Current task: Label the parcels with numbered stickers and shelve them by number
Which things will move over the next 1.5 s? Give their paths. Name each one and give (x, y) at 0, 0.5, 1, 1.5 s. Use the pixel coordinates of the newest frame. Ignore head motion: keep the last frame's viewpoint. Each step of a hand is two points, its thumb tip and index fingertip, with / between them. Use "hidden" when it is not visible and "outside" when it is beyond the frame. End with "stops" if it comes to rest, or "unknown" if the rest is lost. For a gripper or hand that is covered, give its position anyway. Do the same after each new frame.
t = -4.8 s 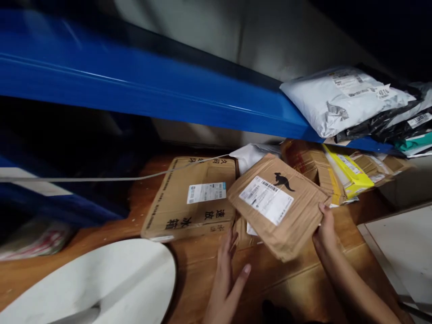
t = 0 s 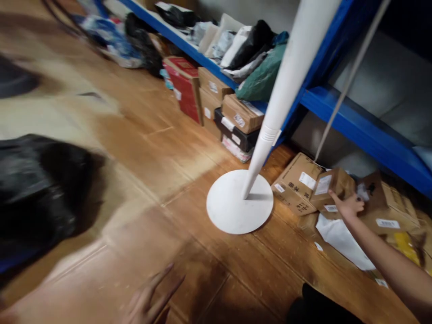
right hand: (330, 191)/(350, 194) outside outside outside

